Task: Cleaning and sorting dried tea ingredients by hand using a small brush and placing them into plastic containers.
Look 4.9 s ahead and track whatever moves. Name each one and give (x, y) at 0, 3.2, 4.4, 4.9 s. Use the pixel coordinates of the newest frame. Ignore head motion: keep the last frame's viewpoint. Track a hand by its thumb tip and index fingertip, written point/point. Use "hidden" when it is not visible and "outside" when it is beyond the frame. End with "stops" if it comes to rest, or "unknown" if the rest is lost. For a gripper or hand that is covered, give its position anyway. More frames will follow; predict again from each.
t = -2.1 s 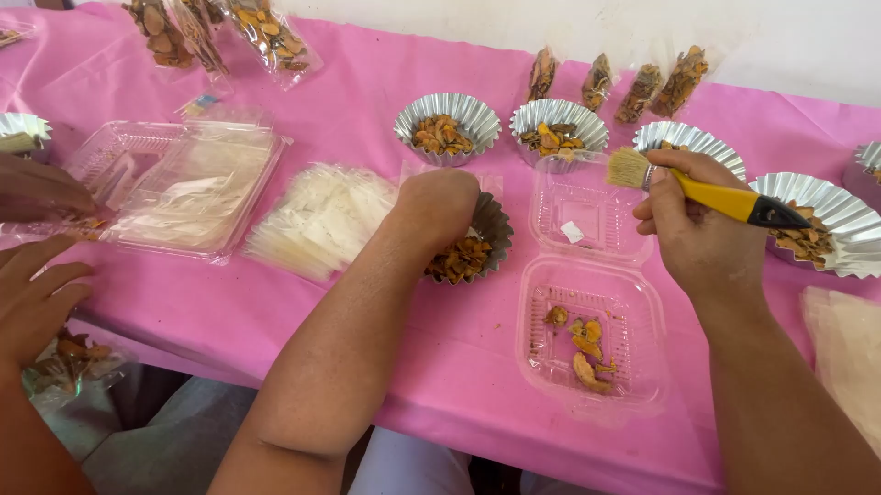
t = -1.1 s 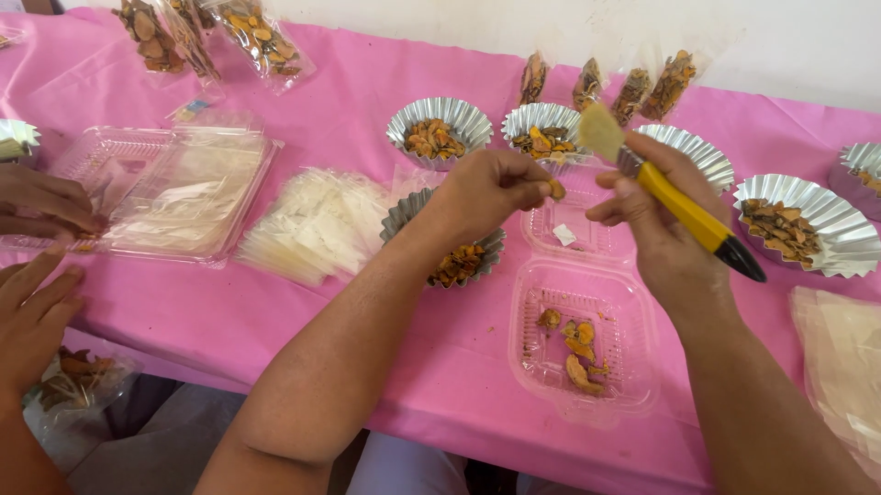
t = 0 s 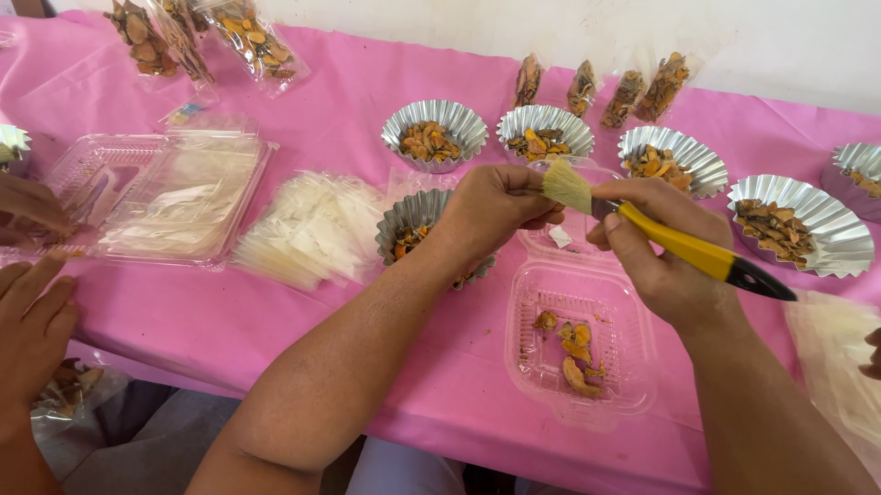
yellow-handled brush: (665, 237) (649, 168) (650, 201) (558, 239)
left hand: (559, 199)/(566, 194) (480, 200)/(470, 197) (421, 213)/(419, 220) (469, 204)/(485, 184)
right hand: (616, 216)/(600, 194) (646, 177)/(646, 149) (617, 183)/(608, 164) (538, 240)/(524, 220)

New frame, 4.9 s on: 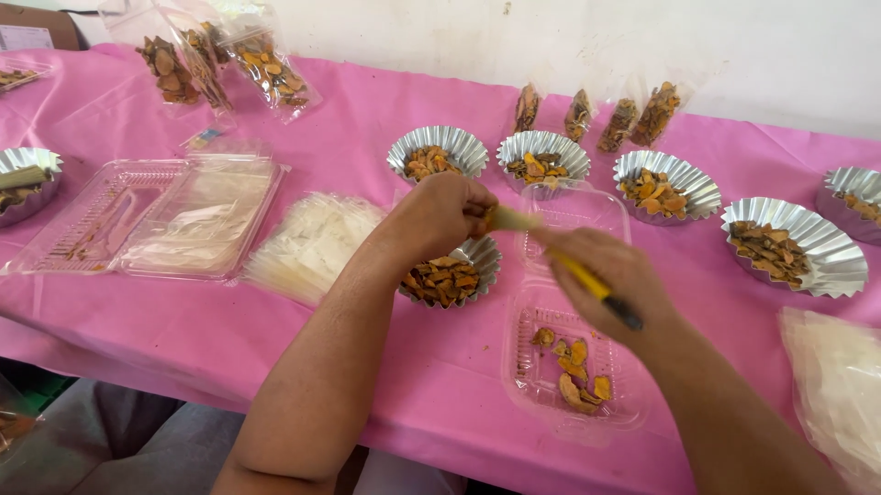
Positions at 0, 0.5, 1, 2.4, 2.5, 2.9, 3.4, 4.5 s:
yellow-handled brush: (569, 264) (618, 239) (596, 262) (578, 247) (593, 235) (599, 236) (646, 240) (727, 207)
large dried orange slice: (486, 217) (503, 220) hidden (561, 221) (558, 213) (550, 198) (540, 192) (555, 348)
left hand: (481, 228)/(496, 209) (487, 227)/(509, 192) (499, 223)/(527, 176) (566, 231)/(559, 212) (560, 218)/(554, 200) (552, 207)/(546, 187) (535, 203)/(531, 169) (475, 245)/(474, 255)
right hand: (549, 264)/(536, 245) (576, 225)/(571, 198) (546, 253)/(534, 224) (561, 225)/(569, 189) (576, 224)/(592, 179) (574, 223)/(579, 181) (587, 240)/(576, 213) (667, 188)/(656, 177)

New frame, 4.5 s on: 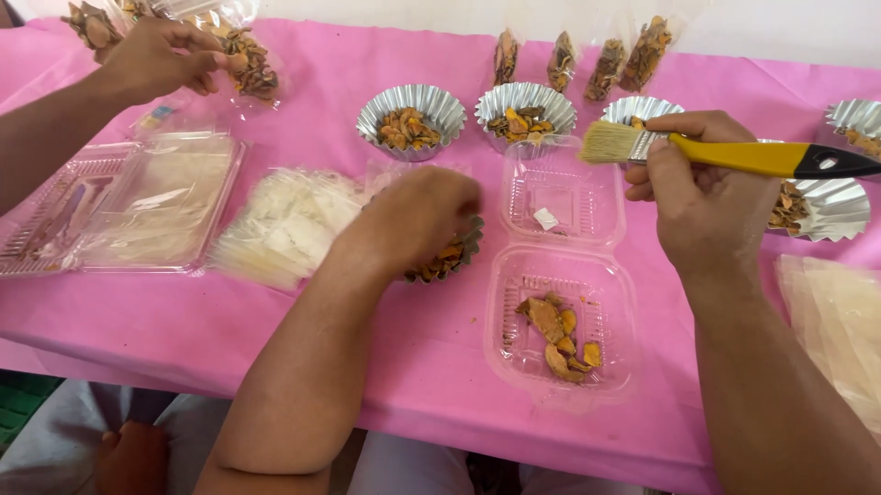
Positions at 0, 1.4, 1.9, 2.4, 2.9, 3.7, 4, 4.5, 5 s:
yellow-handled brush: (727, 155) (636, 191) (623, 197) (597, 222) (607, 235) (686, 186) (683, 189) (678, 193) (672, 197)
dried yellow-orange slice: hidden hidden (550, 196) (526, 167) (517, 169) (548, 219) (571, 321) stops
left hand: (457, 216)/(456, 226) (508, 190)/(511, 175) (548, 206)/(550, 189) (517, 172)/(512, 135) (511, 168)/(501, 125) (544, 222)/(554, 180) (550, 246)/(570, 232) (433, 257)/(438, 260) (434, 220)/(434, 223)
right hand: (660, 139)/(647, 127) (570, 190)/(560, 169) (561, 191)/(569, 147) (553, 194)/(558, 167) (561, 214)/(541, 208) (639, 148)/(647, 118) (633, 151)/(640, 122) (625, 154)/(631, 126) (618, 159)/(623, 132)

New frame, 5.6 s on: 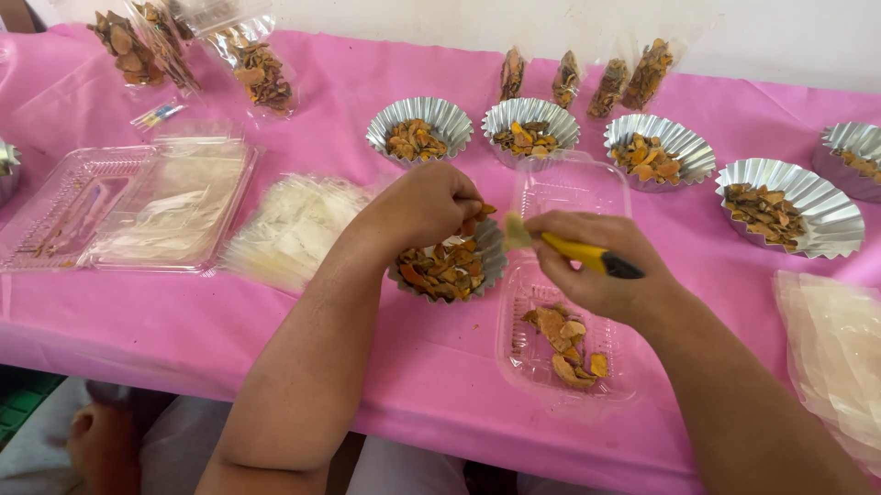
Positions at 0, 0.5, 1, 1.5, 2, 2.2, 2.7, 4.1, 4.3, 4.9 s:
yellow-handled brush: (571, 249) (598, 250) (617, 207) (633, 194) (612, 206) (649, 241) (677, 188) (667, 198) (624, 229) (615, 201)
thin dried orange slice: (480, 213) (498, 199) (518, 183) (555, 217) (553, 200) (549, 196) (540, 186) (548, 296) stops
small dried brown slice: hidden hidden hidden hidden hidden hidden hidden hidden (472, 209) (510, 189)
left hand: (474, 206)/(480, 225) (488, 198)/(494, 207) (506, 186)/(513, 184) (550, 213)/(560, 204) (548, 208)/(545, 195) (531, 189)/(531, 183) (531, 187)/(536, 188) (433, 225)/(447, 235) (462, 207)/(479, 190) (498, 189)/(516, 146)
right hand: (539, 246)/(526, 227) (544, 236)/(534, 215) (562, 196)/(565, 164) (562, 210)/(590, 149) (573, 192)/(596, 144) (566, 212)/(571, 186) (629, 161)/(629, 144) (610, 174)/(606, 153) (563, 217)/(551, 194) (576, 191)/(570, 161)

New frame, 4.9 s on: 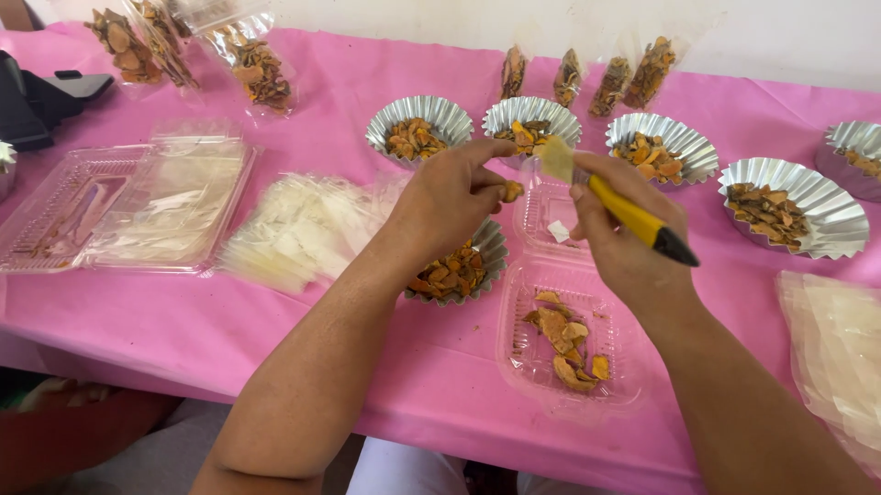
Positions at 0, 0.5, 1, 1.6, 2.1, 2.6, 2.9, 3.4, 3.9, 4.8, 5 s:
yellow-handled brush: (617, 203) (627, 206) (608, 210) (636, 236) (681, 182) (686, 190) (690, 194) (695, 202) (670, 203) (633, 220) (631, 219)
small dried brown slice: (511, 191) (571, 201) (551, 194) (552, 194) (553, 195) hidden hidden hidden hidden hidden hidden
left hand: (500, 192)/(517, 148) (543, 211)/(553, 159) (548, 196)/(550, 186) (534, 189)/(533, 175) (547, 200)/(551, 193) (546, 244)/(526, 265) (463, 238)/(475, 244) (452, 250)/(464, 266) (444, 235)/(457, 241) (457, 215)/(482, 156) (432, 220)/(474, 168)
right hand: (578, 193)/(572, 164) (580, 194)/(620, 141) (573, 198)/(592, 149) (571, 220)/(576, 183) (629, 159)/(651, 122) unknown

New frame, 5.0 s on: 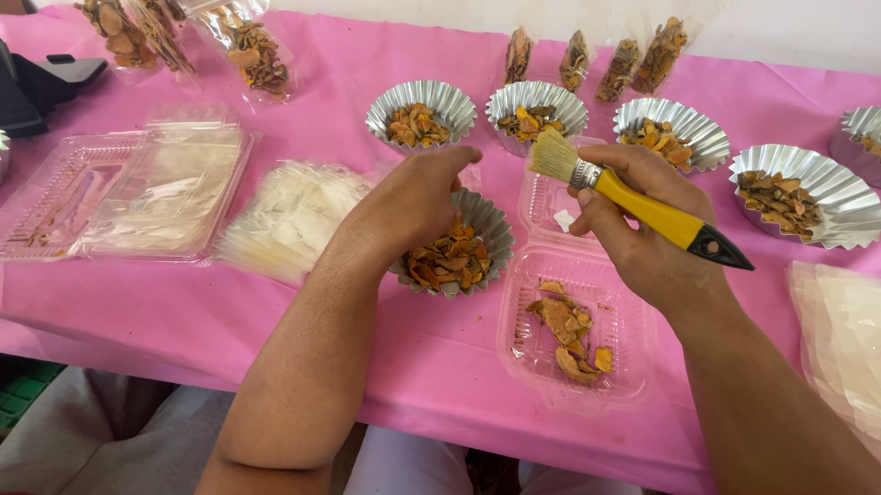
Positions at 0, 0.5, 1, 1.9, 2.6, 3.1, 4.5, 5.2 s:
yellow-handled brush: (637, 205) (613, 215) (648, 182) (593, 237) (684, 216) (708, 200) (730, 184) (696, 194)
dried orange-brown slice: (477, 206) (495, 202) (527, 188) hidden hidden (543, 175) hidden hidden
left hand: (432, 206)/(476, 153) (486, 193)/(506, 128) (520, 173)/(517, 92) (545, 180)/(554, 164) (550, 194)/(562, 159) (539, 189)/(551, 153) (436, 246)/(450, 256) (455, 220)/(464, 233)
right hand: (582, 193)/(576, 155) (566, 209)/(551, 189) (596, 167)/(595, 124) (552, 210)/(566, 173) (602, 195)/(590, 182) (617, 184)/(611, 171) (643, 165)/(637, 158) (602, 191)/(592, 175)

